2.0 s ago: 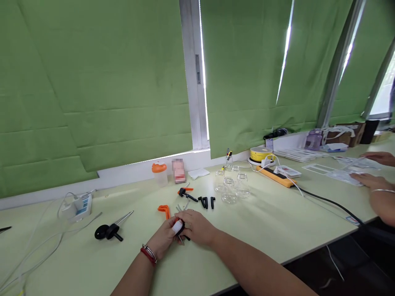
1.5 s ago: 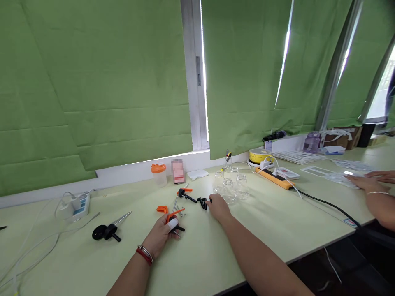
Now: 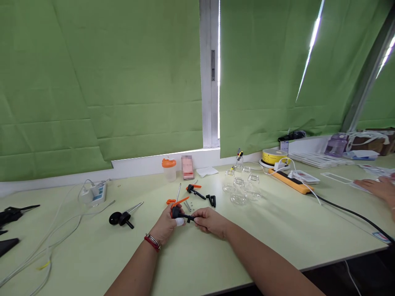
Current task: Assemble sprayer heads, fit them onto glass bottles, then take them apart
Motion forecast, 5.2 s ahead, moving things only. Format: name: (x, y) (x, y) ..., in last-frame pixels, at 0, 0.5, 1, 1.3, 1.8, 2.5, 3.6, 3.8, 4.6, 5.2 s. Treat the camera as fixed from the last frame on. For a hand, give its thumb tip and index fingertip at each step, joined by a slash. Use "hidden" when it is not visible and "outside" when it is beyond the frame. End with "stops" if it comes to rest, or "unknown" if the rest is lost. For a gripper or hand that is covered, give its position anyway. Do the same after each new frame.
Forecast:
black sprayer head with orange trigger: (177, 212) (177, 212) (178, 212) (178, 212) (178, 210) (182, 204) (190, 216) (190, 216) (186, 212) (188, 216)
black nozzle tube: (191, 219) (192, 220) (191, 220) (191, 220) (188, 221) (192, 221) (198, 230) stops
left hand: (186, 221)/(183, 208) (187, 221)/(183, 208) (188, 219)/(182, 210) (188, 219)/(183, 209) (185, 214)/(178, 202) (196, 222)/(180, 195) (202, 234)/(191, 196) (201, 235)/(193, 196) (198, 230)/(189, 199) (197, 229)/(192, 202)

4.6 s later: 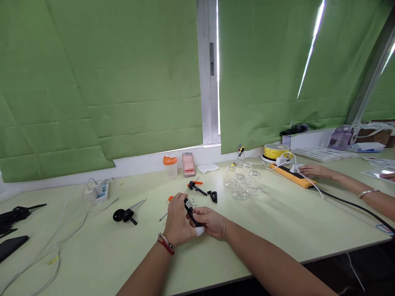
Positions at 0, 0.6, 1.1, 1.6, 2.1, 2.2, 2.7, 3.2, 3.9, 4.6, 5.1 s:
black sprayer head with orange trigger: (188, 208) (189, 212) (182, 208) (184, 220) (187, 222) (187, 221) (191, 214) (191, 208) stops
black nozzle tube: (196, 222) (197, 224) (188, 213) (183, 212) (185, 213) (185, 213) (190, 206) stops
tiny metal screw: hidden hidden hidden (198, 209) (197, 207) (194, 206) (192, 203) (193, 199) (193, 203) (192, 202) hidden
left hand: (199, 225)/(190, 195) (198, 224)/(193, 198) (194, 217)/(184, 199) (184, 203)/(187, 209) (186, 205)/(190, 210) (187, 204)/(191, 210) (191, 195)/(199, 205) (192, 195)/(199, 202) stops
right hand: (194, 216)/(189, 219) (194, 215)/(192, 222) (201, 203)/(198, 204) (199, 209)/(197, 212) (199, 209)/(196, 208) (196, 208)/(193, 206) (193, 205)/(190, 203) (194, 201)/(192, 201) (194, 204)/(193, 204) stops

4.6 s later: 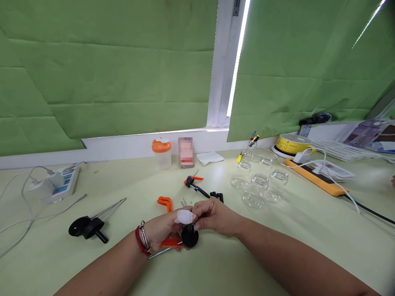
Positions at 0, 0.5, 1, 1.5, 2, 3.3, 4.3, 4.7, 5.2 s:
right hand: (197, 231)/(193, 224) (195, 234)/(193, 226) (195, 236)/(193, 226) stops

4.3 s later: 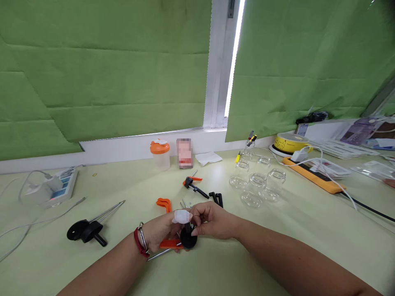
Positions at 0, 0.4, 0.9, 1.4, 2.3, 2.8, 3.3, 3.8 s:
black sprayer head with orange trigger: (188, 237) (188, 237) (189, 237) (188, 236) (188, 237) (188, 237) (184, 222) (182, 200)
black nozzle tube: (187, 226) (187, 226) (187, 226) (187, 225) (187, 227) (187, 226) (173, 211) (191, 242)
left hand: (191, 218)/(198, 224) (191, 217)/(198, 223) (191, 217)/(198, 225) (190, 213)/(195, 225) (193, 218)/(198, 222) (191, 213)/(197, 227) (178, 200)/(194, 218) (203, 271)/(191, 203)
right hand: (194, 239)/(199, 227) (194, 239)/(198, 226) (193, 239)/(196, 227) (193, 237)/(192, 225) (196, 234)/(193, 228) (195, 232)/(192, 226) (198, 212)/(195, 203) (194, 233)/(187, 237)

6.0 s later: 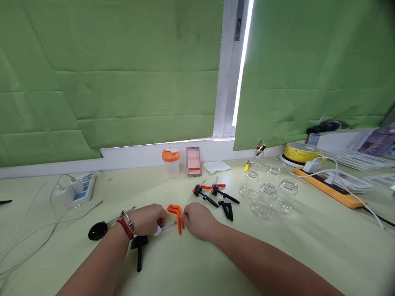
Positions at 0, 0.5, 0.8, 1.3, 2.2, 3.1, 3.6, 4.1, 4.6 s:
black sprayer body with metal tube: (140, 241) (138, 242) (150, 258) (177, 256) (183, 238) (186, 226) (187, 221) (188, 213) (190, 219)
orange trigger lever: (180, 211) (176, 208) (179, 206) (214, 223) (217, 218) (218, 209) (213, 208) (212, 207) (210, 214)
orange trigger lever: (177, 215) (171, 212) stops
left hand: (153, 230)/(160, 231) (153, 235)/(161, 239) (166, 253)/(175, 258) (193, 248)/(196, 242) (185, 246)/(184, 239) (188, 232)/(187, 231) (197, 227)/(191, 216) (202, 221)/(196, 207) (206, 231)/(199, 214)
right hand: (186, 217)/(187, 223) (184, 217)/(183, 215) (187, 213)/(187, 210) (229, 231)/(232, 236) (227, 229)/(231, 233) (227, 221)/(229, 227) (219, 221)/(221, 224) (218, 222)/(214, 208) (217, 230)/(212, 218)

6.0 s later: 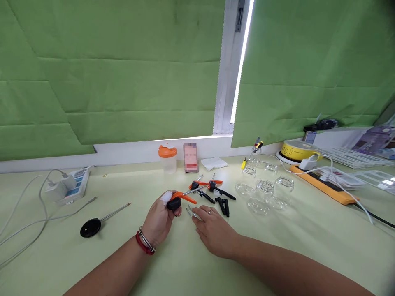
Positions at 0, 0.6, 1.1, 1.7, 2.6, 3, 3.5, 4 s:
black sprayer body with metal tube: (174, 204) (178, 208) (188, 219) (194, 226) (204, 235) (201, 228) (206, 243) (187, 209)
orange trigger lever: (181, 196) (186, 200) (197, 212) (201, 217) (211, 226) (200, 222) (202, 230) (187, 195)
thin metal pin: (191, 215) (186, 238) (191, 255) (200, 234) (204, 215) (195, 239) (205, 261) hidden
left hand: (172, 191)/(180, 196) (177, 195)/(184, 200) (187, 204)/(196, 207) (195, 208)/(203, 215) (203, 216)/(210, 228) (198, 212)/(205, 220) (215, 253)/(221, 236) (192, 204)/(192, 206)
right hand: (198, 229)/(190, 220) (200, 266)/(192, 259) (196, 289)/(189, 286) (205, 235)/(199, 234) (206, 213)/(204, 211) (201, 234)/(195, 226) (205, 247)/(197, 249) (228, 196)/(231, 202)

